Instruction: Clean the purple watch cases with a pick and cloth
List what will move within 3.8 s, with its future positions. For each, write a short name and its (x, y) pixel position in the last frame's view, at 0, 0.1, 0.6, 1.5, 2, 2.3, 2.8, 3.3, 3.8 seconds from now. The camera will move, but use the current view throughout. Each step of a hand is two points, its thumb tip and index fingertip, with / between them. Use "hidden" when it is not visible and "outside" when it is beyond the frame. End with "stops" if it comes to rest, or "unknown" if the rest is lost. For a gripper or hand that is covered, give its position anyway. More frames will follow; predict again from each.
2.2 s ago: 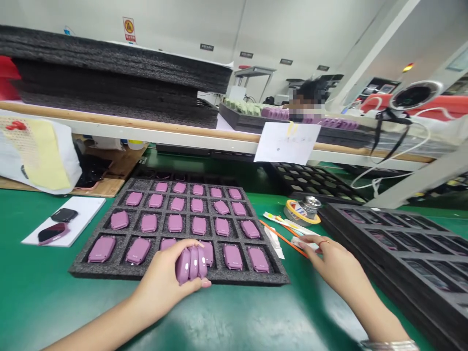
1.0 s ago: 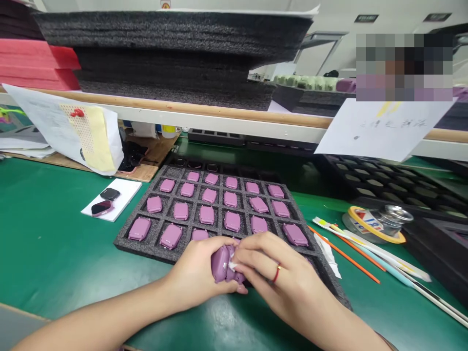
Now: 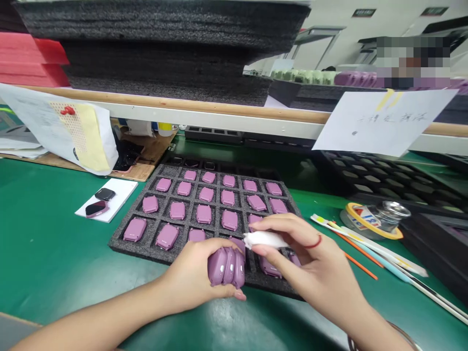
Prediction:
stack of purple watch cases: (227, 268) (227, 268) (221, 272) (220, 267) (219, 268) (221, 265) (225, 267) (216, 267) (218, 265)
white cleaning pad: (265, 240) (263, 253) (220, 269) (219, 270) (220, 269) (284, 254) (384, 259) stops
thin white cloth: (326, 253) (326, 253) (326, 253) (326, 253) (326, 253) (326, 252) (326, 250) (216, 267) (212, 284)
left hand: (248, 303)/(240, 254) (246, 301)/(241, 255) (242, 294)/(244, 265) (243, 293)/(242, 261) (243, 293)/(239, 262) (242, 292)/(234, 250) (242, 300)/(238, 255) (241, 296)/(237, 262) (240, 292)/(238, 252)
right hand: (252, 246)/(250, 239) (253, 254)/(250, 246) (232, 270)/(222, 279) (231, 267)/(220, 275) (226, 266)/(220, 271) (279, 245)/(278, 241) (324, 235)/(322, 242) (218, 268)/(214, 275) (221, 271)/(217, 276)

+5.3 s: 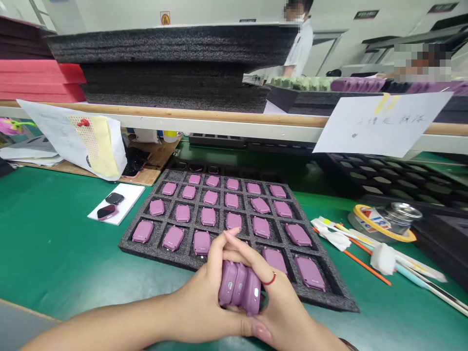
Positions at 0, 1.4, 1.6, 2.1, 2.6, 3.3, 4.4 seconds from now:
stack of purple watch cases: (240, 287) (245, 278) (243, 281) (235, 280) (226, 267) (232, 274) (227, 281)
purple watch case: hidden hidden hidden hidden hidden (243, 274) (240, 286)
left hand: (270, 342)/(232, 227) (259, 331)/(236, 226) (273, 333)/(260, 254) (266, 318)/(257, 271) (254, 287)/(254, 260) (234, 250)/(250, 268) (239, 256)/(241, 271)
right hand: (229, 293)/(230, 233) (228, 297)/(254, 222) (229, 297)/(255, 227) (249, 326)/(249, 230) (253, 313)/(257, 272) (268, 251)/(266, 261) (227, 309)/(230, 254)

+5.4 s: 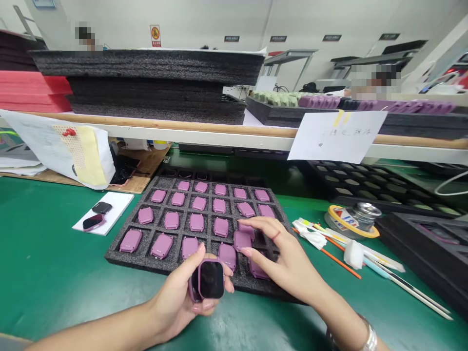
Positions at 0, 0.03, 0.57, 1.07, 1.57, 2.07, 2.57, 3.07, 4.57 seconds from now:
stack of purple watch cases: (207, 281) (207, 281) (212, 283) (212, 284) (210, 282) (200, 290) (207, 285) (217, 278) (218, 276)
purple watch case: (211, 280) (211, 280) (217, 282) (216, 282) (215, 278) (216, 285) (248, 232) (241, 234) (241, 234)
left hand: (212, 243)/(230, 274) (211, 242)/(229, 274) (215, 245)/(231, 276) (213, 244)/(235, 276) (213, 242)/(228, 273) (213, 243)/(226, 274) (229, 262)/(229, 283) (214, 241)/(230, 283) (215, 245)/(233, 275)
right hand: (239, 251)/(238, 230) (237, 257)/(237, 234) (236, 262)/(236, 270) (267, 256)/(268, 251) (232, 312)/(209, 308) (211, 308)/(216, 264) (246, 239)/(249, 221) (214, 299)/(220, 285) (229, 305)/(217, 298)

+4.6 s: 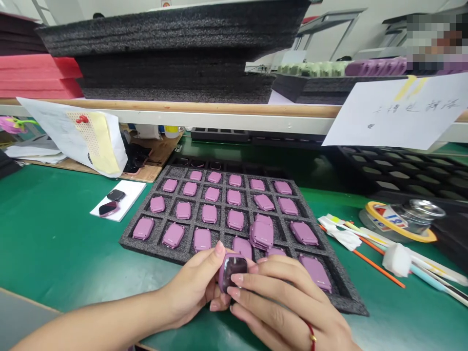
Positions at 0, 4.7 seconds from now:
right hand: (245, 305)/(232, 296) (175, 163)/(176, 160)

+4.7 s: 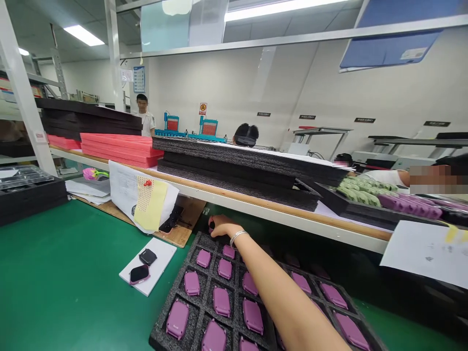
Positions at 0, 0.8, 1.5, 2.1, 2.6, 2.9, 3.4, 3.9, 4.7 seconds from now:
stack of purple watch cases: hidden (268, 302) outside outside outside outside outside outside outside
right hand: (209, 227)/(209, 223) (266, 313)/(255, 278) outside outside outside outside outside/(324, 349) outside outside

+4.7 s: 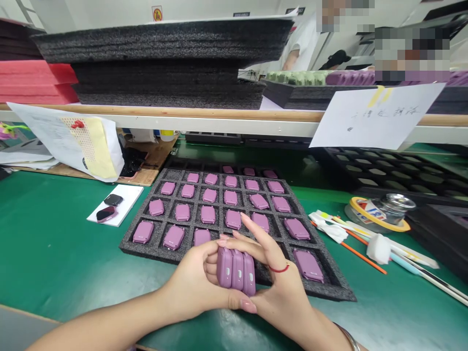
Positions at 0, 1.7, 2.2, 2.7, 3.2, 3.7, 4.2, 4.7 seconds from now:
stack of purple watch cases: (236, 270) (232, 264) (231, 262) (231, 262) (226, 261) (226, 261) (230, 264) (231, 264)
orange pick: (352, 250) (445, 182) (293, 247) (283, 243) (278, 251) (280, 261) (279, 280) (266, 295)
left hand: (258, 320)/(244, 256) (249, 298)/(241, 250) (252, 294)/(242, 248) stops
right hand: (219, 289)/(232, 226) (394, 165)/(388, 177) (247, 258)/(249, 270) (244, 258)/(247, 269) (237, 263)/(242, 276) (237, 267)/(241, 278) (238, 269)/(244, 287) (237, 277)/(241, 294)

